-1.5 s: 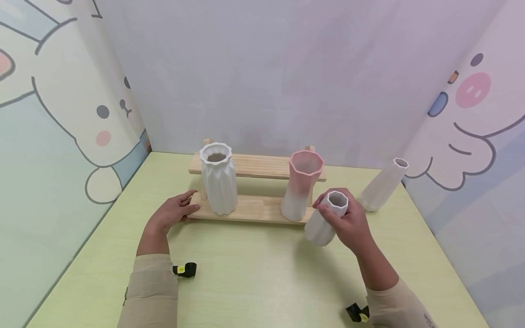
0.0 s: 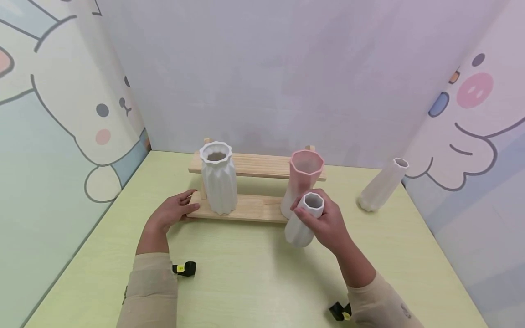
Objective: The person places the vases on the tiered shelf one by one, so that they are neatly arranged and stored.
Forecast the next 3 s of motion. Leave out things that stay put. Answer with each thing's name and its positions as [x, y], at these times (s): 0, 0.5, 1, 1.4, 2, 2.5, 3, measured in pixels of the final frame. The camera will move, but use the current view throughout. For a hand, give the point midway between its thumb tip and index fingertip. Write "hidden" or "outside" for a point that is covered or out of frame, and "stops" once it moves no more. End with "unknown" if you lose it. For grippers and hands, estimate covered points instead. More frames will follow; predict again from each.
tall white ribbed vase: [304, 221] [296, 220] [291, 219] [285, 218] [279, 215] [274, 211] [270, 208]
right hand: [300, 208] [291, 208] [283, 206] [279, 205] [271, 202] [267, 199] [262, 195]

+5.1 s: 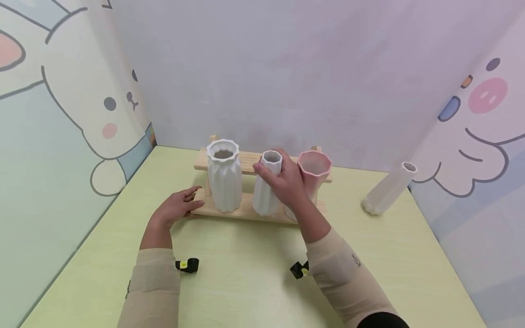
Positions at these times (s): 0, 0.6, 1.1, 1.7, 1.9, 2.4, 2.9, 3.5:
tall white ribbed vase: [267, 184] [264, 178] [263, 174] [261, 169] [261, 167] [261, 164] [259, 160] [259, 155]
right hand: [259, 162] [256, 155] [254, 150] [253, 144] [252, 143] [251, 137] [250, 131] [249, 126]

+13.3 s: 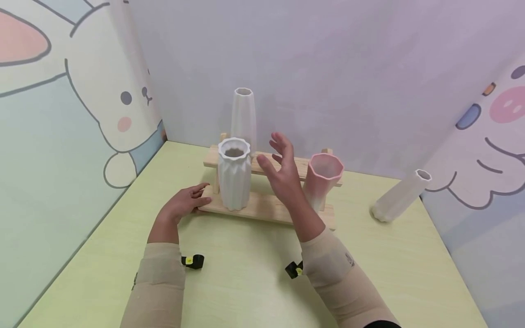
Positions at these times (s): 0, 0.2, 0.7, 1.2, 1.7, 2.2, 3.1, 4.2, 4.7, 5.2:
right hand: [268, 142] [269, 148] [273, 167] [279, 182] [292, 190] [310, 196] [357, 191] [400, 180] [425, 178] [457, 175]

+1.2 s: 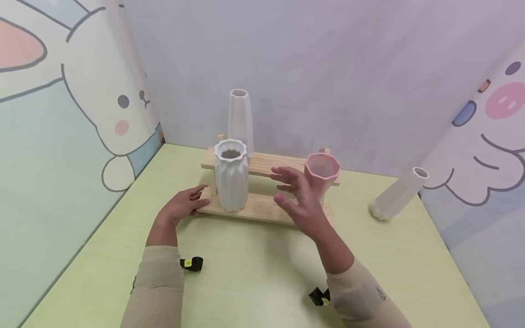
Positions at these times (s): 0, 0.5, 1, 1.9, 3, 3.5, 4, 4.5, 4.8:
right hand: [276, 182] [289, 190] [306, 196] [353, 190] [396, 179] [420, 176] [452, 173] [457, 172] [448, 174]

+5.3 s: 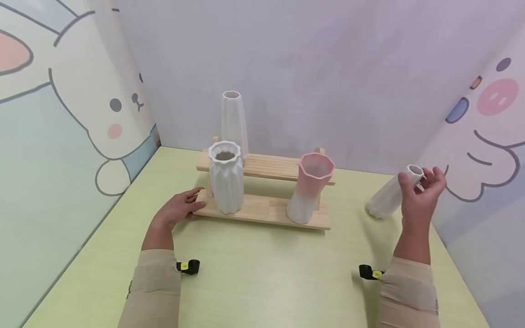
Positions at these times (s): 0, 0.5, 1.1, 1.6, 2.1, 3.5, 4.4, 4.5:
tall white ribbed vase: [394, 192] [394, 192] [391, 187] [391, 188] [391, 189] [392, 187] [389, 181] [388, 181]
right hand: [425, 172] [417, 171] [416, 169] [411, 168] [411, 168] [414, 167] [414, 158] [413, 158]

